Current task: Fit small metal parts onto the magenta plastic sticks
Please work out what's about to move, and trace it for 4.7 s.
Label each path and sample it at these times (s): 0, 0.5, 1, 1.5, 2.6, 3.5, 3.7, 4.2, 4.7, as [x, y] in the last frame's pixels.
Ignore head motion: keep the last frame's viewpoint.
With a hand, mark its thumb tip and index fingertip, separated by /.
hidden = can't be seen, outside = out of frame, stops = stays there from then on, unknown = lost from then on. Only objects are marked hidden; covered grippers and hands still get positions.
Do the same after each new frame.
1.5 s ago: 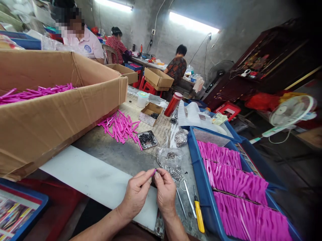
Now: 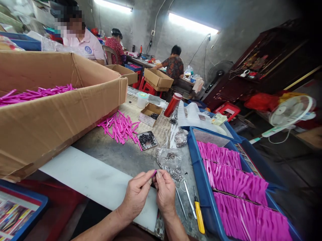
magenta plastic stick: [154, 173] [155, 174] [156, 174] [156, 174] [147, 169] stops
left hand: [151, 181]/[157, 172] [152, 181]/[158, 172] [152, 181]/[158, 172] [154, 181]/[160, 173] [145, 174]/[150, 166] stops
right hand: [158, 173]/[155, 176] [157, 175]/[155, 176] [160, 174]/[155, 174] [160, 174]/[157, 179] [169, 165]/[167, 169] [165, 173]/[160, 174] [162, 174]/[159, 175] [162, 173]/[159, 176] [158, 174]/[159, 178]

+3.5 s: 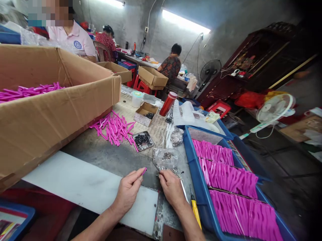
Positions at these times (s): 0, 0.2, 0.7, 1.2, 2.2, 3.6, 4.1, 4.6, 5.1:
magenta plastic stick: [144, 171] [144, 172] [144, 172] [145, 173] [145, 172] [153, 177] stops
left hand: [142, 177]/[146, 169] [141, 178]/[146, 169] [141, 178]/[147, 169] [142, 179]/[148, 170] [142, 179]/[147, 170] [151, 184]/[157, 175] stops
right hand: [161, 175]/[157, 175] [159, 176]/[156, 177] [159, 175]/[156, 178] [155, 177]/[156, 180] [157, 177]/[153, 179] [158, 176]/[158, 178] [158, 176]/[156, 178] [158, 176]/[154, 183] [157, 176]/[154, 182]

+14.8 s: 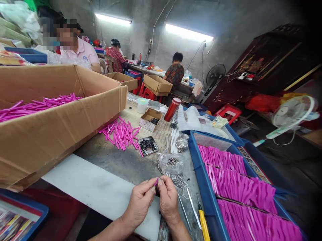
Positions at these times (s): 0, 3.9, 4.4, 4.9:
left hand: [156, 188]/[160, 180] [74, 182]/[81, 179] [108, 144]/[112, 145] [118, 158]/[120, 161]

